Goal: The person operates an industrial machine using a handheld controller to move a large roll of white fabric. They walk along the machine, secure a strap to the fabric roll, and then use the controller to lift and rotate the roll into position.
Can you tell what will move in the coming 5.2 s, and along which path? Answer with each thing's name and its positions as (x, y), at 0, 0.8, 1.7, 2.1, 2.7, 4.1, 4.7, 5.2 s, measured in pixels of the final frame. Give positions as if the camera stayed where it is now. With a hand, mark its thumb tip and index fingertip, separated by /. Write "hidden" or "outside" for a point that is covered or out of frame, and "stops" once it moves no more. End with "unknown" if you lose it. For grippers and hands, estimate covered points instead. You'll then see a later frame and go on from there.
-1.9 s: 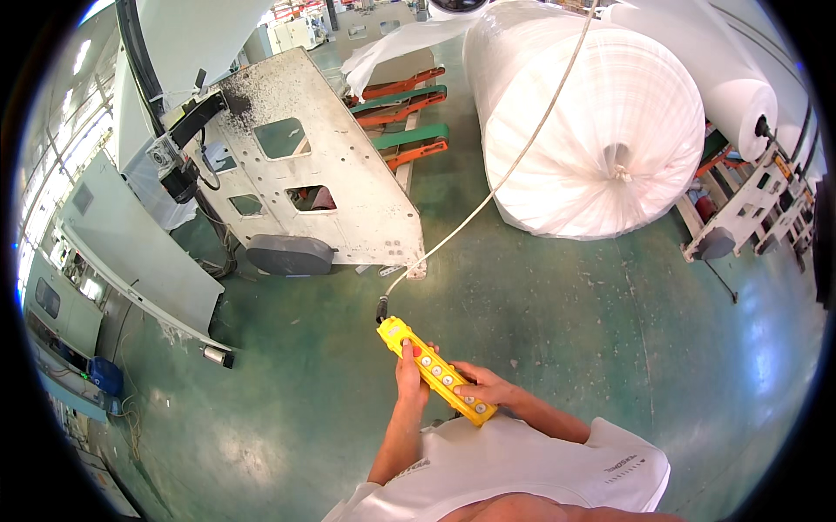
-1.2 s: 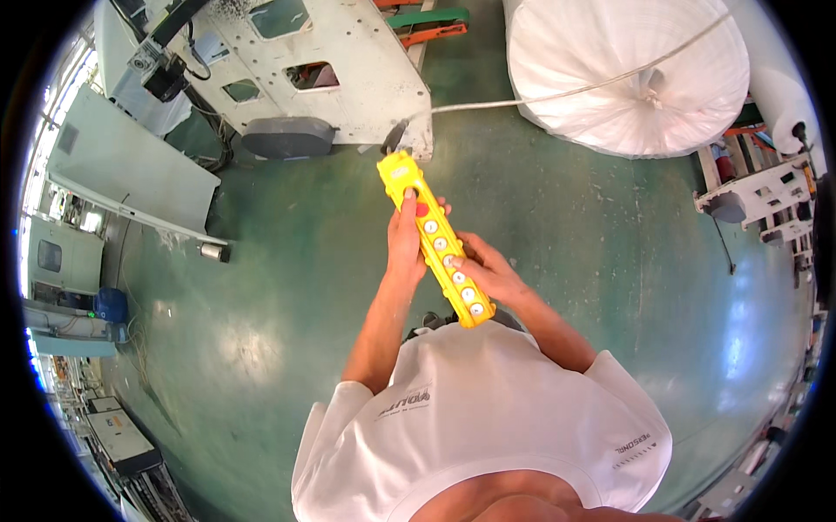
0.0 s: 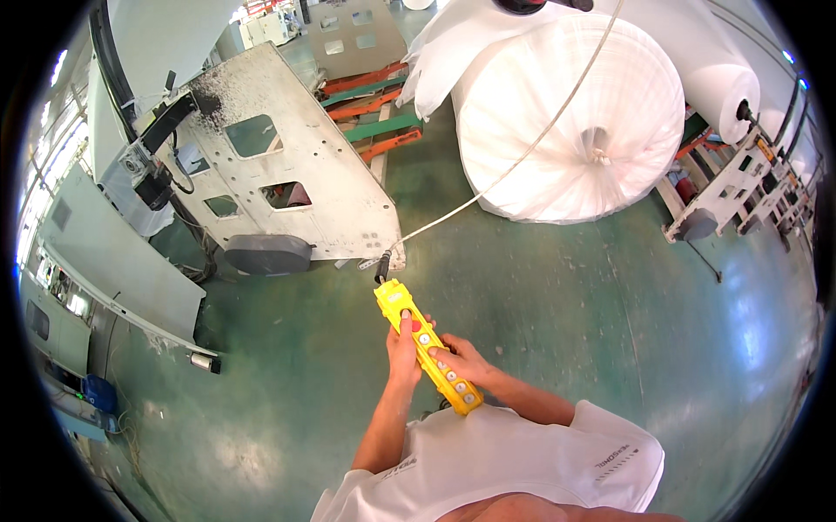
yellow pendant controller: (427, 346) (441, 343) (465, 339) stops
left hand: (404, 313)/(413, 311) (370, 372)/(376, 378) (378, 429)/(376, 430) (382, 438)/(379, 435) stops
right hand: (432, 351)/(431, 351) (448, 345)/(443, 345) (470, 340)/(464, 339) stops

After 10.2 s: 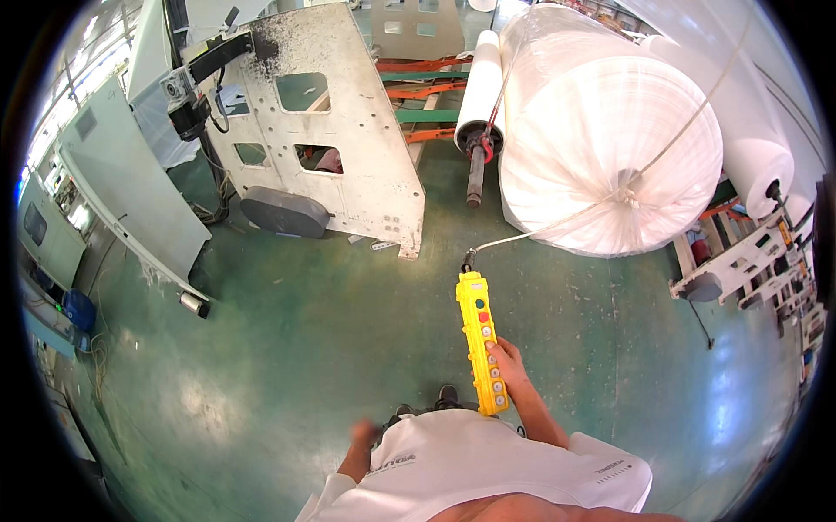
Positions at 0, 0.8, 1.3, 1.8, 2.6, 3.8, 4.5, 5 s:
left hand: (377, 429)/(372, 429) (375, 429)/(372, 431) (375, 430)/(371, 429) (375, 429)/(371, 428) (377, 427)/(373, 426) (375, 429)/(370, 430) (365, 411)/(365, 413) (396, 372)/(400, 371)

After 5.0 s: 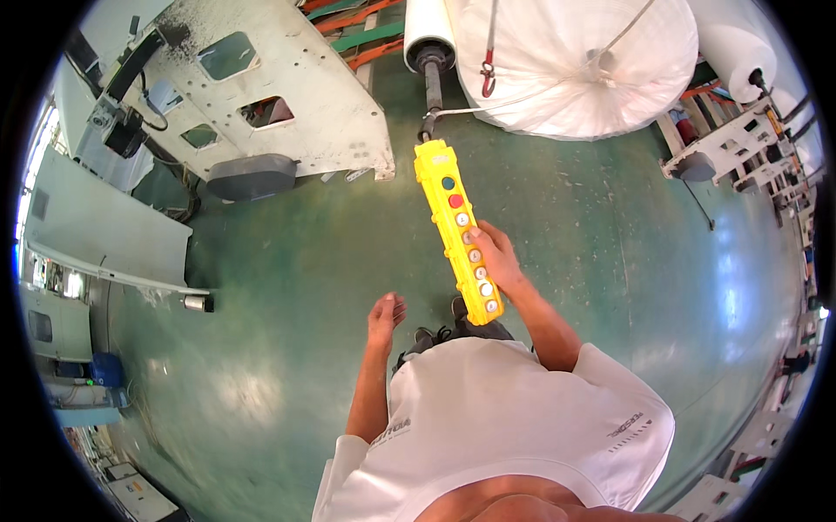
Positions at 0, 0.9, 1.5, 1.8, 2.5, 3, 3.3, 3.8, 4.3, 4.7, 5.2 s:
yellow pendant controller: (458, 231) (512, 150) (497, 135) (471, 130) (457, 125) (460, 130) (463, 121) (461, 85) (462, 97) (460, 107) (450, 110)
red hook with gray lifting strap: (487, 78) (487, 78) (472, 3) (483, 16) (487, 24) (473, 20) outside (460, 22) (450, 26) (440, 29) (445, 34)
left hand: (390, 298)/(396, 296) (448, 115)/(438, 124) (461, 65)/(445, 61) (483, 70)/(477, 68) (472, 74)/(472, 73) (448, 63)/(446, 61) (443, 40)/(439, 39) (430, 44)/(428, 42) (436, 56)/(436, 57) stops
right hand: (474, 229)/(462, 234) (518, 151)/(512, 156) (498, 132)/(497, 140) (472, 121)/(467, 138) (458, 115)/(452, 134) (460, 121)/(455, 138) (462, 115)/(458, 129) (460, 81)/(458, 92) (471, 99)/(458, 98) (472, 108)/(459, 108) (461, 108)/(451, 113)

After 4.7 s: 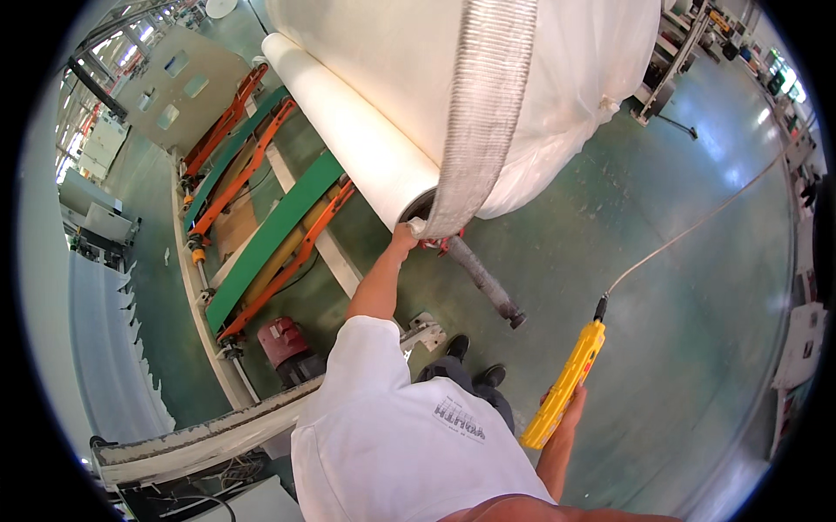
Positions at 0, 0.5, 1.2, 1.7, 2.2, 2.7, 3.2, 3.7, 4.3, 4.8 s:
yellow pendant controller: (566, 385) (557, 395) (559, 391) (557, 388) (558, 379) (557, 376) (556, 369) (550, 384) (551, 386) (557, 363)
red hook with gray lifting strap: (441, 241) (448, 237) (456, 237) (459, 229) (453, 224) (456, 212) (448, 247) stops
left hand: (423, 227)/(422, 228) (431, 229)/(430, 231) (451, 223)/(453, 226) (460, 215)/(465, 215) (466, 214)/(460, 211) (470, 207)/(459, 200) (489, 295)/(477, 280) (424, 408)/(421, 406) (490, 294)/(466, 297) (476, 284)/(469, 293)
right hand: (582, 383)/(562, 384) (572, 394)/(556, 393) (572, 387)/(558, 383) (567, 388)/(557, 381) (568, 377)/(556, 372) (569, 374)/(555, 370) (572, 365)/(554, 367) (564, 376)/(545, 384) (564, 384)/(548, 379) (563, 365)/(556, 360)

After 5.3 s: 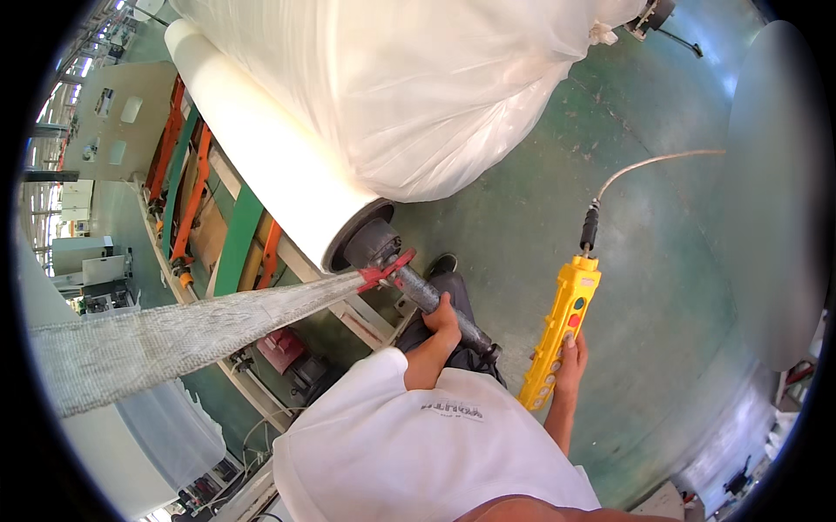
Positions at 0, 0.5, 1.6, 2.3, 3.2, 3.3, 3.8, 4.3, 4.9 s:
yellow pendant controller: (560, 333) (555, 340) (559, 304) (560, 334) (547, 311) (550, 290) (582, 278) (566, 314) (580, 277)
narrow white fabric roll on metal shaft: (268, 154) (276, 149) (280, 151) (280, 156) (300, 150) (300, 148) (299, 152) stops
left hand: (445, 293)/(430, 302) (447, 292)/(433, 303) (413, 307)/(432, 301) (420, 296)/(434, 291) (443, 293)/(461, 288) (437, 293)/(455, 289) (443, 293)/(461, 288) (440, 303)/(458, 299) (443, 292)/(461, 289)
right hand: (569, 335)/(562, 322) (560, 349)/(555, 333) (564, 314)/(560, 297) (566, 342)/(565, 322) (556, 328)/(548, 308) (559, 304)/(550, 285) (593, 286)/(587, 268) (573, 324)/(565, 310) (591, 290)/(584, 275)

